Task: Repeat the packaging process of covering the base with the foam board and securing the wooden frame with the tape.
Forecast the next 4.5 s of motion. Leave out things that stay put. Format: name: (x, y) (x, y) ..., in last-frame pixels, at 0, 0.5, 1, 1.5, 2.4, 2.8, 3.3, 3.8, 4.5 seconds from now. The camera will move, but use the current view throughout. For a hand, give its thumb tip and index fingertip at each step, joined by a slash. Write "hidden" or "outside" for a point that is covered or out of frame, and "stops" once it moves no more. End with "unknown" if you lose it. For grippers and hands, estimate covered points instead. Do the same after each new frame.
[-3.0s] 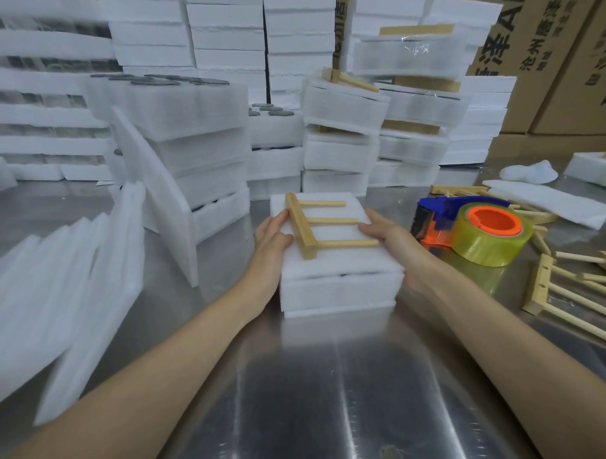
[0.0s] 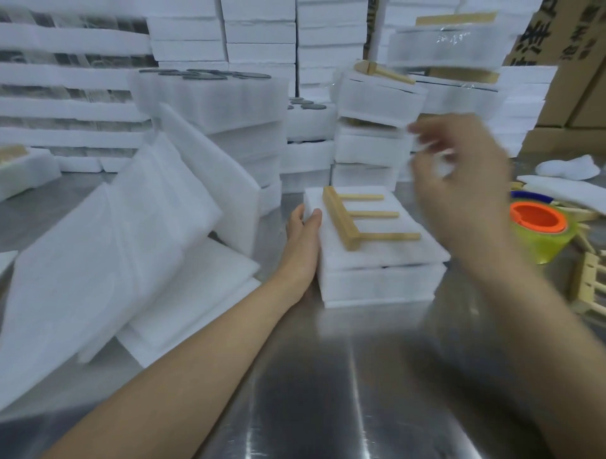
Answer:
foam package with wooden frame on top: (372, 246) (375, 246) (379, 245) (397, 245) stops
blue and orange tape dispenser: (538, 225) (499, 222) (501, 221) (476, 145) (452, 175) (497, 170) (480, 185) (471, 187) (454, 207)
left hand: (315, 206)/(306, 199) (319, 211)/(311, 199) (318, 207)/(345, 209) (319, 166)/(352, 194) (362, 170)/(385, 191) (271, 120)/(286, 147) (299, 162)/(283, 192) (290, 185)/(275, 206) (296, 225)/(298, 229)
right hand: (423, 154)/(409, 125) (479, 229)/(529, 206) (540, 214)/(558, 234) (484, 175)/(478, 169) (473, 208)/(469, 161) (513, 195)/(523, 150) (498, 181)/(520, 155) (492, 188)/(514, 163) (468, 205)/(488, 185)

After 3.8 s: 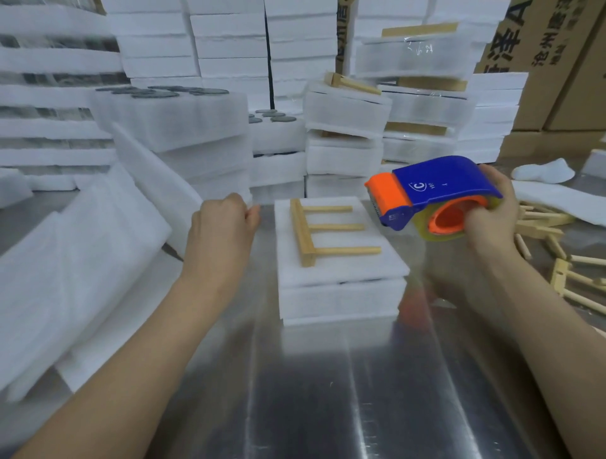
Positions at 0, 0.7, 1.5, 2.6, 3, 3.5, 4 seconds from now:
blue and orange tape dispenser: (436, 196) (423, 216) (497, 209) (473, 204) (501, 211) (484, 219) (484, 219)
left hand: (247, 201)/(232, 223) (259, 241)/(263, 244) (345, 198)/(313, 204) (419, 224)/(420, 227) (422, 193)/(420, 219) (433, 181)/(427, 213) (417, 188)/(390, 208)
right hand: (458, 196)/(478, 171) (437, 214)/(456, 193) (532, 196)/(523, 187) (522, 213)/(524, 170) (519, 217)/(528, 223) (426, 210)/(431, 192) (407, 246)/(409, 229)

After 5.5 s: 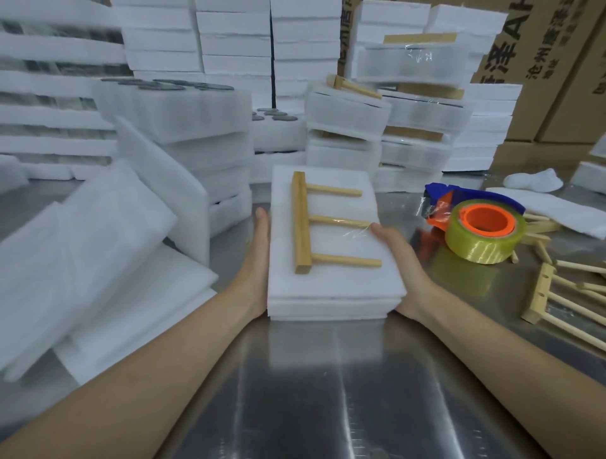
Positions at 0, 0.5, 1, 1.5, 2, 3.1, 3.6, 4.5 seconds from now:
foam package with wooden frame on top: (329, 241) (327, 235) (324, 229) (340, 182) (335, 39) (330, 41) (327, 40) (324, 46)

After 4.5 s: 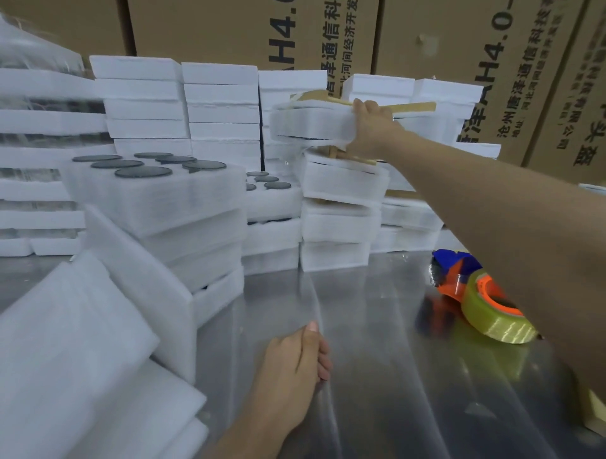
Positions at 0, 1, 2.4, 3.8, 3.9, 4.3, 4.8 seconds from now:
foam package with wooden frame on top: (320, 120) (329, 108) (336, 340) (425, 292) (426, 285) (434, 284) (446, 290)
blue and orange tape dispenser: (485, 296) (485, 296) (485, 296) (539, 250) (537, 245) (475, 238) (405, 337)
left hand: (310, 319)/(329, 356) (305, 318)/(323, 317) (308, 310)/(268, 281) (455, 313)/(424, 261) (451, 303)/(427, 255) (420, 310)/(393, 253) (244, 344)/(267, 328)
right hand: (349, 145)/(359, 100) (362, 138)/(379, 88) (246, 175)/(270, 171) (513, 282)/(534, 279) (511, 284)/(534, 277) (467, 289)/(493, 276) (414, 366)/(420, 325)

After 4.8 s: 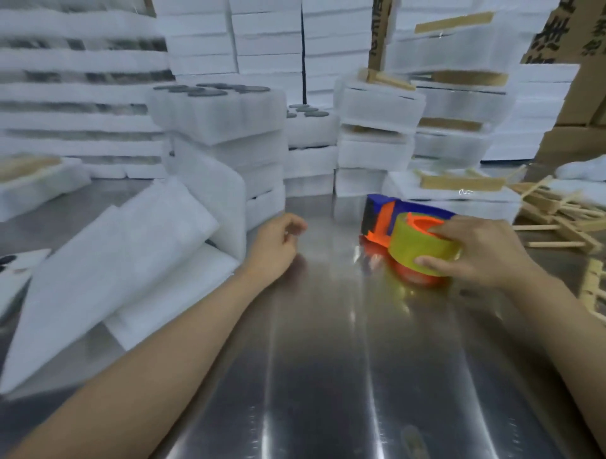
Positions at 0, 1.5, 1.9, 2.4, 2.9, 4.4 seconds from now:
blue and orange tape dispenser: (412, 235) (442, 233) stops
foam base holding six glass cups: (218, 112) (335, 266) (344, 269) (344, 269) (344, 269) (345, 296)
white foam board: (214, 194) (214, 194) (214, 194) (192, 184) (288, 146) (340, 239)
left hand: (283, 237)/(301, 228) (256, 209)/(264, 194) (270, 207)/(287, 182) (223, 194)/(186, 154) (280, 213)/(296, 159) (318, 235)/(310, 215)
right hand: (416, 256)/(430, 230) (336, 322)/(336, 292) (350, 216)/(343, 224) (370, 222)/(358, 224) (397, 184)/(376, 190) (365, 224)/(371, 204)

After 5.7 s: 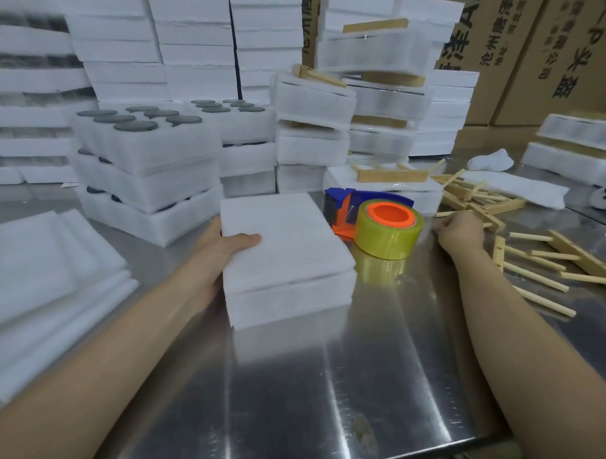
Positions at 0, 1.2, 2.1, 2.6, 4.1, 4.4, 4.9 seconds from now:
blue and orange tape dispenser: (377, 222) (377, 222) (377, 222) (377, 222) (377, 222) (366, 225) (371, 204)
wooden frame with three pegs: (473, 218) (411, 186) (281, 176) (290, 219) (281, 226) stops
left hand: (261, 237)/(258, 216) (261, 235)/(254, 215) (259, 231)/(254, 209) (253, 223)/(253, 208) (248, 224)/(252, 211) (239, 215)/(242, 207) (303, 261)/(275, 202)
right hand: (438, 225)/(437, 230) (470, 117)/(452, 109) (330, 183)/(319, 193) (304, 230)/(303, 238) (387, 184)/(385, 175) (392, 212)/(409, 221) (407, 197)/(405, 204)

